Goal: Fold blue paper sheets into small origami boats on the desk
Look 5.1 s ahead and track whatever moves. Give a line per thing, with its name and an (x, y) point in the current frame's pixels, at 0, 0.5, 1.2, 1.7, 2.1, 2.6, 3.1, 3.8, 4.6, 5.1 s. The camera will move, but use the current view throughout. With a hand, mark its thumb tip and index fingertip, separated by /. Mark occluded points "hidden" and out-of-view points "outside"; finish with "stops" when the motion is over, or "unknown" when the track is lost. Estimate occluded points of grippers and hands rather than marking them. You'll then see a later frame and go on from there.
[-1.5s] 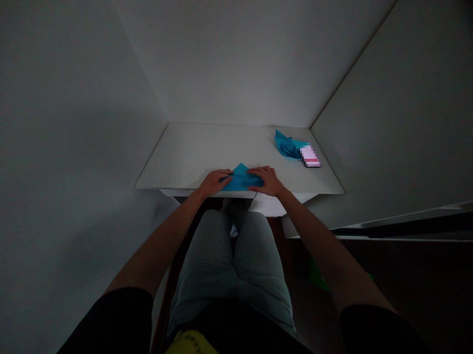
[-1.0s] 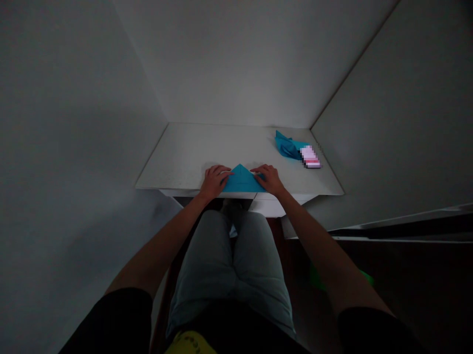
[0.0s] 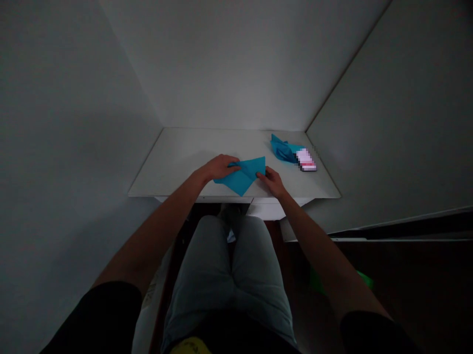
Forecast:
left hand: (240, 168)/(239, 168) (228, 177)/(224, 174) (221, 176)/(226, 173) (222, 175)/(225, 167) (220, 173)/(224, 169) (226, 175)/(224, 171) (218, 167)/(214, 162) (220, 167)/(215, 162) (219, 172)/(223, 169) (223, 171)/(221, 169)
right hand: (257, 174)/(256, 175) (259, 172)/(262, 171) (259, 171)/(262, 172) (260, 171)/(263, 171) (260, 171)/(262, 170) (258, 172)/(261, 172) (258, 178)/(256, 170) (253, 178)/(254, 165) (261, 174)/(258, 172) (257, 172)/(260, 172)

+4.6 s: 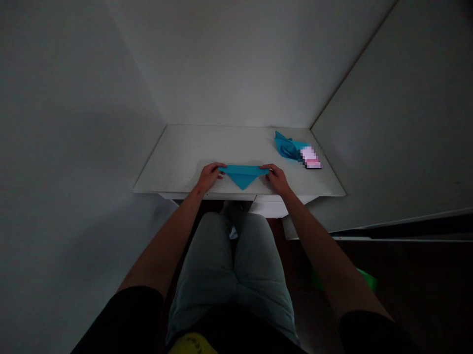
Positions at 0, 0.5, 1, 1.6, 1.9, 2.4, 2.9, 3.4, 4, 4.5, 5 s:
blue paper sheet / origami boat: (243, 175) (244, 166) (243, 163) (244, 165) (245, 168) (246, 170) (236, 172) (242, 174) (242, 179) (242, 189) (242, 173)
left hand: (222, 169)/(225, 166) (226, 168)/(224, 167) (229, 168)/(225, 167) (228, 170)/(224, 170) (227, 171)/(224, 171) (231, 176)/(229, 177) (232, 177)/(228, 175) (233, 176)/(234, 176) (232, 178)/(240, 172) (231, 195)/(242, 187) (241, 177)/(238, 176)
right hand: (265, 171)/(261, 169) (260, 169)/(264, 170) (261, 170)/(262, 167) (259, 170)/(262, 168) (259, 171)/(263, 167) (261, 169)/(262, 166) (241, 178)/(237, 169) (253, 175)/(252, 175) (254, 177)/(247, 174) (252, 174)/(250, 171) (259, 167)/(254, 166)

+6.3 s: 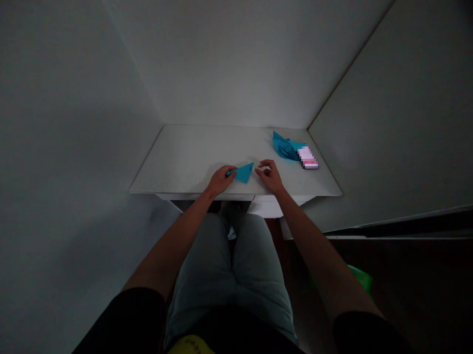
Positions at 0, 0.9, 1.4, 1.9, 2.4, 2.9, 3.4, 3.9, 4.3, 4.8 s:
blue paper sheet / origami boat: (243, 173) (241, 168) (238, 167) (240, 167) (241, 170) (240, 172) (239, 172) (238, 164) (238, 165) (241, 170)
left hand: (235, 173)/(235, 169) (240, 178)/(236, 168) (238, 178)/(238, 161) (238, 177)/(237, 162) (232, 172)/(232, 170) (236, 171)/(236, 170) (234, 168)/(234, 170) (224, 160)/(221, 166) (232, 166)/(226, 166) (230, 163)/(228, 174)
right hand: (255, 170)/(259, 164) (238, 173)/(240, 167) (237, 175)/(240, 164) (238, 173)/(240, 165) (248, 171)/(244, 169) (243, 171)/(243, 167) (244, 168)/(245, 172) (252, 163)/(255, 167) (250, 165)/(255, 170) (257, 160)/(257, 178)

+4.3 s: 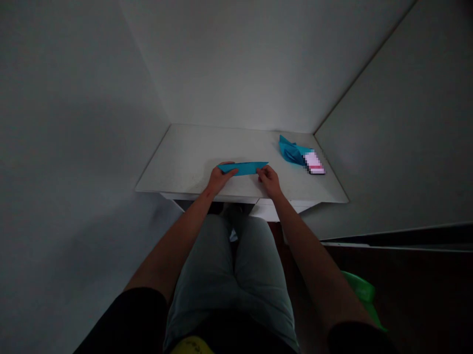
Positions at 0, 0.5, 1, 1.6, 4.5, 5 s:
blue paper sheet / origami boat: (244, 168) (247, 172) (242, 170) (243, 172) (285, 164) (266, 146)
left hand: (237, 168)/(231, 169) (235, 165)/(233, 176) (223, 158)/(228, 165) (224, 158)/(225, 169) (235, 168)/(234, 172) (233, 159)/(231, 155)
right hand: (256, 169)/(260, 173) (263, 164)/(262, 182) (259, 166)/(254, 166) (256, 180)/(252, 177) unknown

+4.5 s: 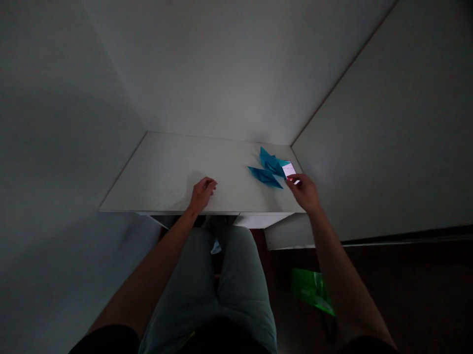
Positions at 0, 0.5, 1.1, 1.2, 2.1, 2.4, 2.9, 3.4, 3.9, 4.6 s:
blue paper sheet / origami boat: (265, 177) (247, 159) (220, 163) (219, 163) (217, 168) (216, 168) (217, 165) (218, 155) (221, 156) (220, 151)
left hand: (216, 182)/(215, 185) (214, 171)/(212, 167) (218, 154)/(221, 154) (218, 153)/(219, 152) (222, 161)/(218, 155) (222, 161)/(217, 155) (215, 154)/(213, 157) (215, 147)/(210, 147) (216, 149)/(214, 152) (218, 150)/(217, 147)

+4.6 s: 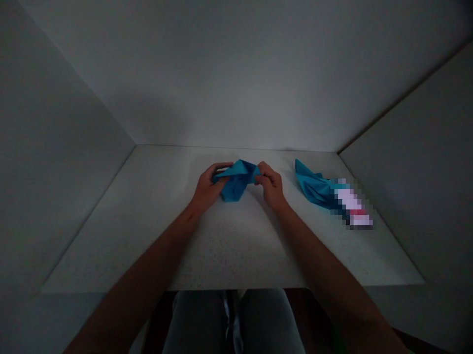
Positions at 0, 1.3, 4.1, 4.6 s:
blue paper sheet / origami boat: (236, 179) (231, 152) (165, 205) (165, 205)
blue origami boat: (316, 190) (316, 190) (258, 180) (243, 202)
left hand: (232, 173)/(230, 167) (205, 153)/(209, 155) (249, 146)/(244, 155) (242, 178)/(239, 176)
right hand: (254, 174)/(258, 183) (265, 157)/(265, 164) (244, 179)/(242, 180) (242, 181)/(243, 176)

